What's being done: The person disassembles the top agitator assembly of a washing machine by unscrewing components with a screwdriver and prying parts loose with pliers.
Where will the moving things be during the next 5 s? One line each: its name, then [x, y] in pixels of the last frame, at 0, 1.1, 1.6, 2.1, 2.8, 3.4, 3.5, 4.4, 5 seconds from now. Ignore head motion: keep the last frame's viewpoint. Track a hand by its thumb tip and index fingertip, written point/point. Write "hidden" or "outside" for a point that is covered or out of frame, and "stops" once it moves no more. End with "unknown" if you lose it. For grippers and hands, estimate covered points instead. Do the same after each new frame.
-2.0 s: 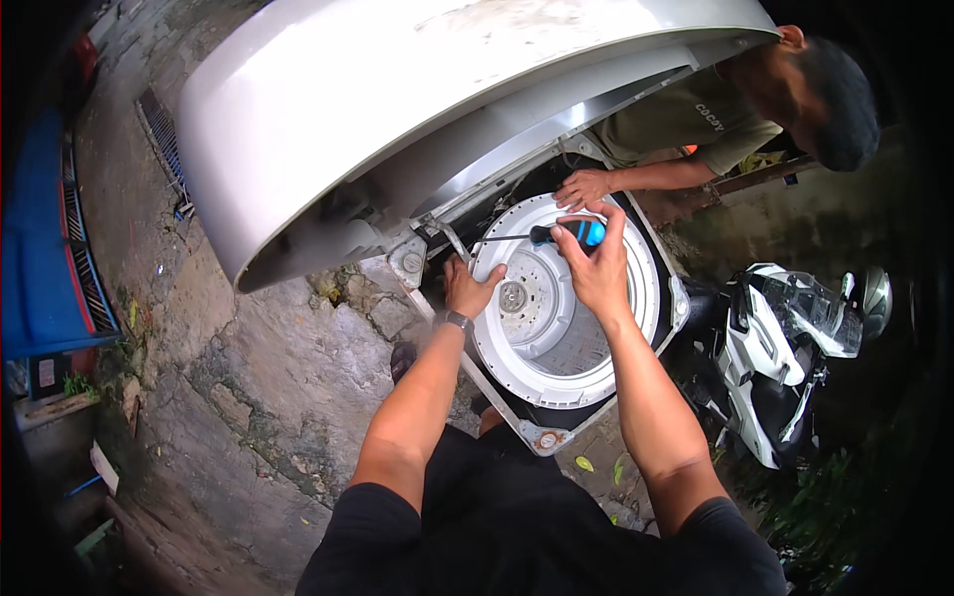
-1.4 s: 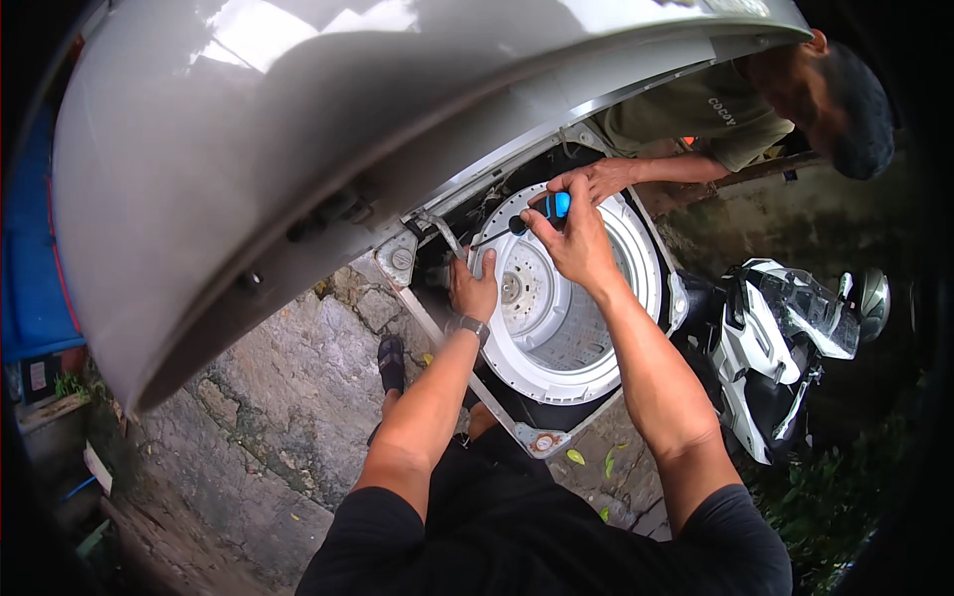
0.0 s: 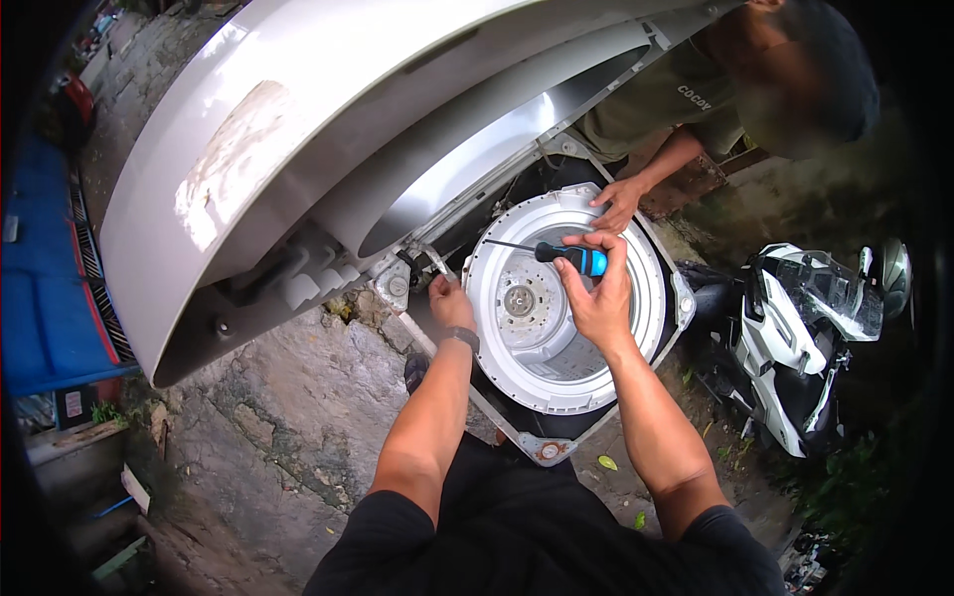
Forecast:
blue and black screwdriver: [552, 253] [487, 257] [488, 256] [485, 248] [490, 245] hidden hidden [466, 273] [469, 265]
left hand: [451, 274]/[448, 272] [491, 269]/[460, 256] [487, 266]/[465, 263] [491, 266]/[464, 256] [491, 269]/[478, 275] [488, 268]/[452, 257] [483, 272]/[445, 268] [488, 278]/[475, 264] [474, 299]/[450, 264]
right hand: [560, 263]/[588, 240] [490, 265]/[500, 225] [492, 263]/[498, 223] [477, 254]/[503, 226] [471, 250]/[507, 235] [474, 246]/[516, 241] [477, 251]/[517, 246] [441, 287]/[469, 261] [465, 272]/[476, 248]

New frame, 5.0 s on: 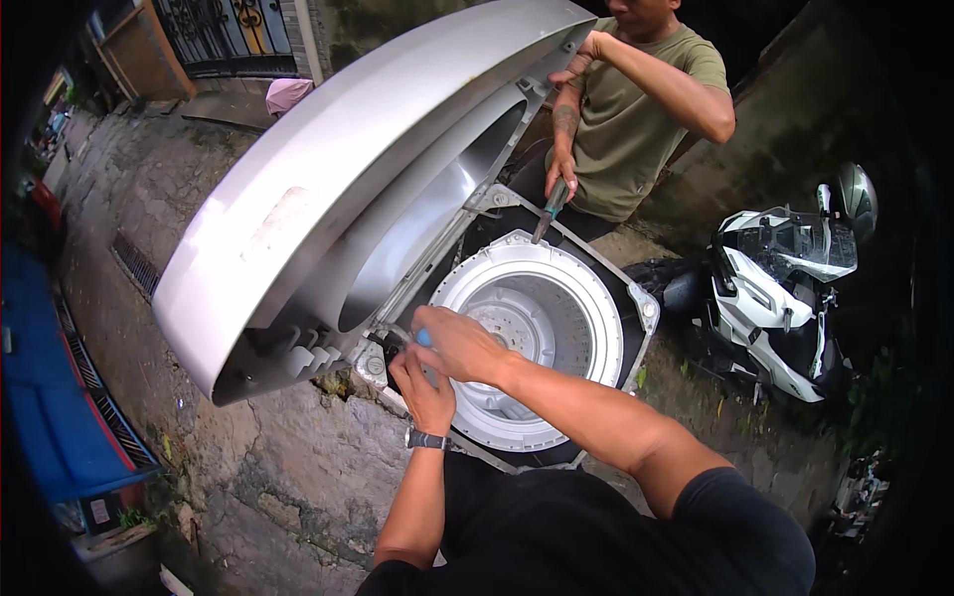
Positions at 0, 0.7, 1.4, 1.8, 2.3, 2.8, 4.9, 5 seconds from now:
blue and black screwdriver: [423, 340] [411, 336] [396, 328] [414, 334] [414, 332] [409, 329] [402, 335] [409, 339]
pliers with grey and teal handles: [550, 212] [527, 248] [456, 310] [419, 350] [417, 345] [422, 339] [410, 370] [413, 373]
left hand: [439, 365]/[410, 340] [427, 337]/[408, 325] [418, 331]/[404, 321] [428, 336]/[410, 321] [429, 333]/[411, 318] [425, 331]/[407, 317] [430, 351]/[429, 356] [427, 348]/[427, 356]
right hand: [418, 350]/[421, 327] [540, 272]/[542, 236] [494, 347]/[477, 289] [476, 377]/[432, 322] [478, 366]/[428, 319] [474, 366]/[427, 312] [404, 313]/[406, 318] [410, 317]/[410, 321]

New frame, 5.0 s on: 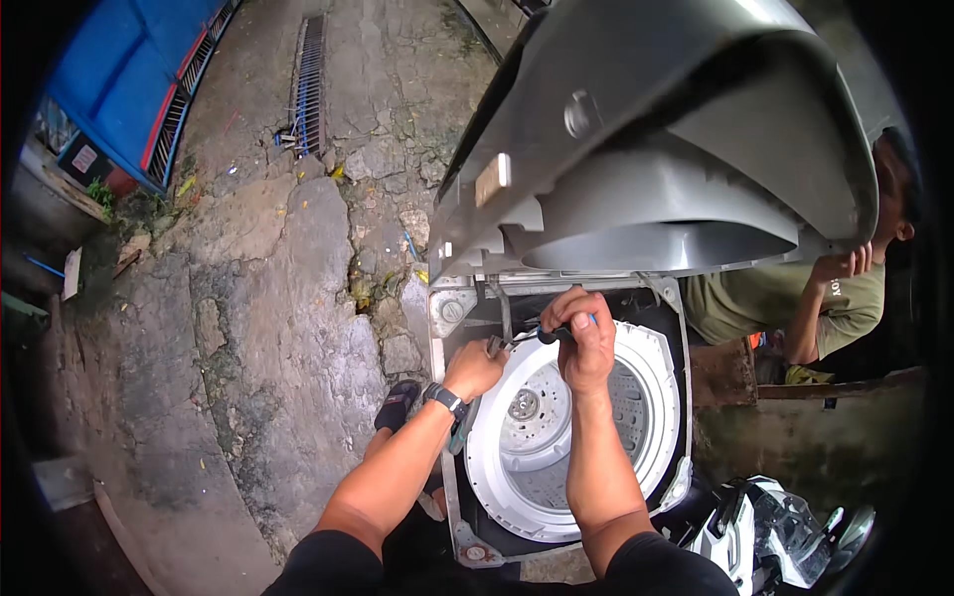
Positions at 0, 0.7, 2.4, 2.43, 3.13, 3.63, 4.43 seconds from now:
blue and black screwdriver: [549, 334] [554, 344] [567, 324] [568, 322] [552, 308] [531, 292] [527, 285]
pliers with grey and teal handles: [483, 362] [490, 385] [491, 347] [492, 344] hidden hidden hidden
left hand: [505, 352]/[493, 357] [512, 360]/[503, 364] [502, 347]/[509, 335] [503, 346]/[509, 334] [472, 325]/[466, 319] [461, 319]/[458, 312] [465, 313]/[462, 305]
right hand: [577, 317]/[563, 319] [608, 317]/[585, 319] [579, 307]/[552, 306] [582, 308]/[557, 303] [540, 286]/[540, 285] [523, 283]/[528, 275] [516, 276]/[522, 261]

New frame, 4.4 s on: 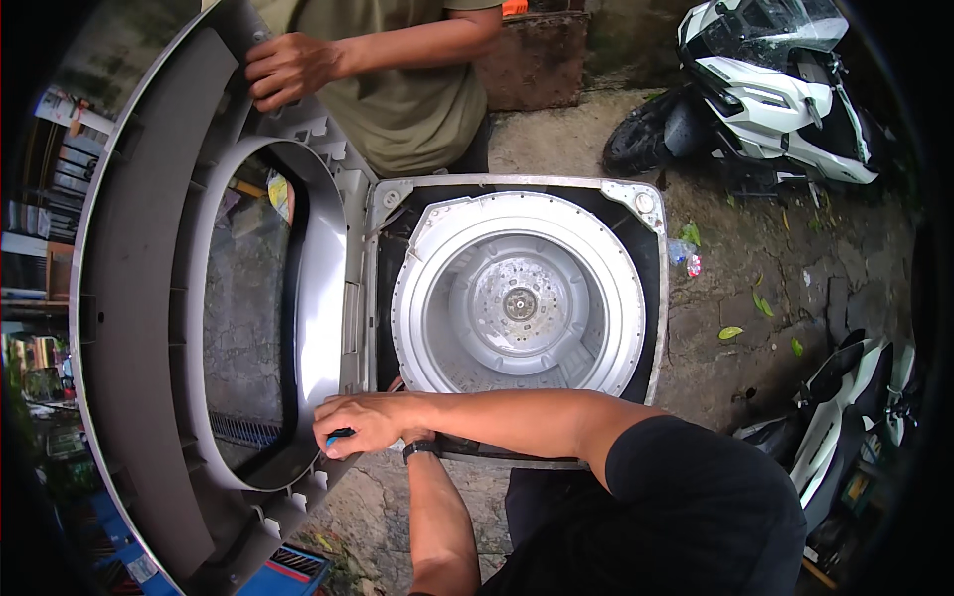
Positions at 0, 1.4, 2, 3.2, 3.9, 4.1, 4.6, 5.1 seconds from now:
blue and black screwdriver: [340, 435] [341, 439] [344, 449] [349, 450] [343, 420] [343, 425] [361, 408] [531, 371]
right hand: [329, 456]/[323, 437] [332, 457]/[337, 444] [333, 467]/[335, 457] [345, 469]/[342, 448] [329, 447]/[333, 429] [329, 452]/[334, 425] [347, 426]/[359, 408] [527, 330]/[519, 340]

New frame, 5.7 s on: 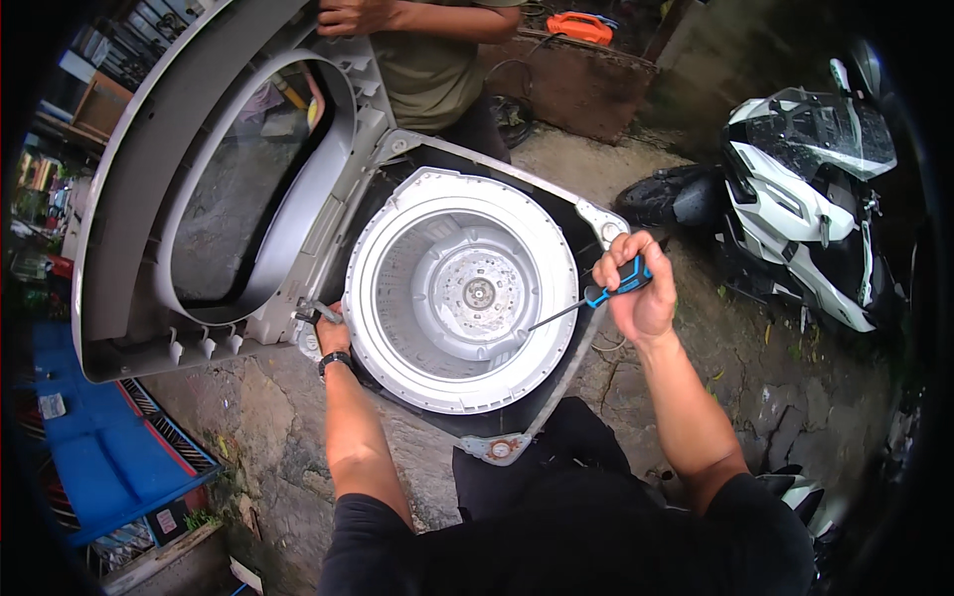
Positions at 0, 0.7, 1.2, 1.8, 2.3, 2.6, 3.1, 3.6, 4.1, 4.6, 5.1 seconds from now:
blue and black screwdriver: [599, 297] [648, 341] [679, 372] [585, 408] [727, 368] [736, 332] [736, 321] [736, 309] [697, 215] [585, 188] [520, 227]
pliers with grey and teal handles: [312, 316] [320, 310] [331, 338] [428, 363] [697, 394] [721, 368] [655, 388] [672, 385] [567, 301] [559, 237] [595, 251]
left hand: [341, 307]/[341, 304] [348, 301]/[348, 299] [336, 324]/[343, 329] [391, 314]/[402, 317] [710, 351]/[707, 355] [722, 331]/[722, 335] [641, 360]/[645, 361] [676, 355]/[674, 352] [596, 268]/[584, 254] [572, 222]/[557, 221] [541, 211]/[537, 216]

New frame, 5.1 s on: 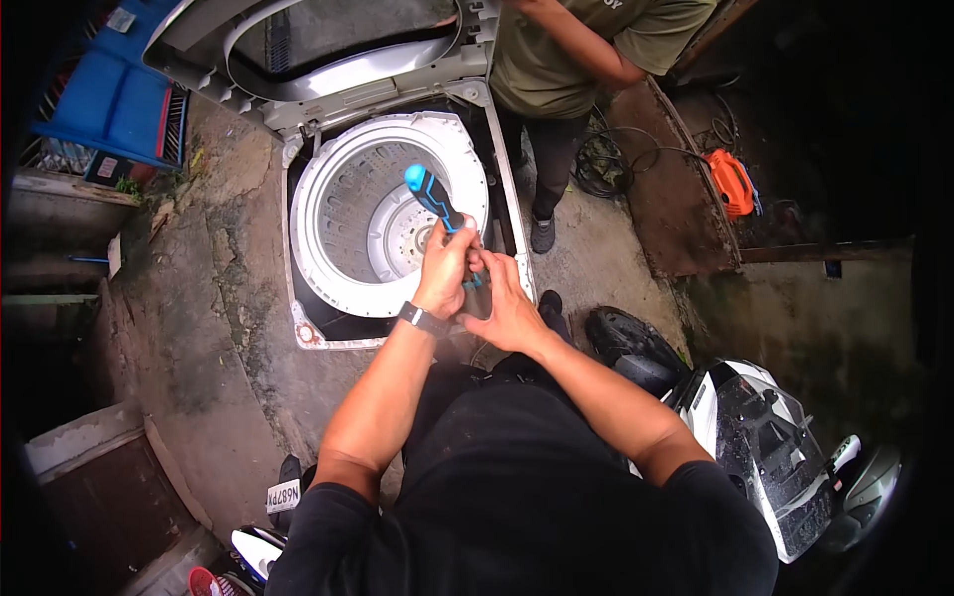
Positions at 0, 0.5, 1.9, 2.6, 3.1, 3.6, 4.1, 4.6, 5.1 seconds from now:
blue and black screwdriver: [444, 213] [463, 195] [454, 224] [474, 230] [481, 227] [468, 235] [461, 228] [451, 218] [471, 223]
pliers with grey and teal handles: [475, 286] [575, 316] [577, 296] [507, 243] [499, 235] [481, 234] [435, 214] [423, 234] [441, 251]
left hand: [467, 219]/[468, 221] [470, 212]/[466, 201] [475, 229]/[454, 218] [497, 240]/[477, 225] [495, 239]/[478, 223] [491, 234]/[473, 218] [483, 241]/[473, 231] [408, 209]/[444, 198] [464, 247]/[460, 229]
right hand: [464, 325]/[481, 251] [565, 338]/[572, 301] [566, 320]/[577, 282] [535, 296]/[511, 240] [518, 283]/[504, 215] [512, 284]/[488, 217] [460, 262]/[445, 198] [439, 270]/[430, 214] [468, 206]/[466, 216]

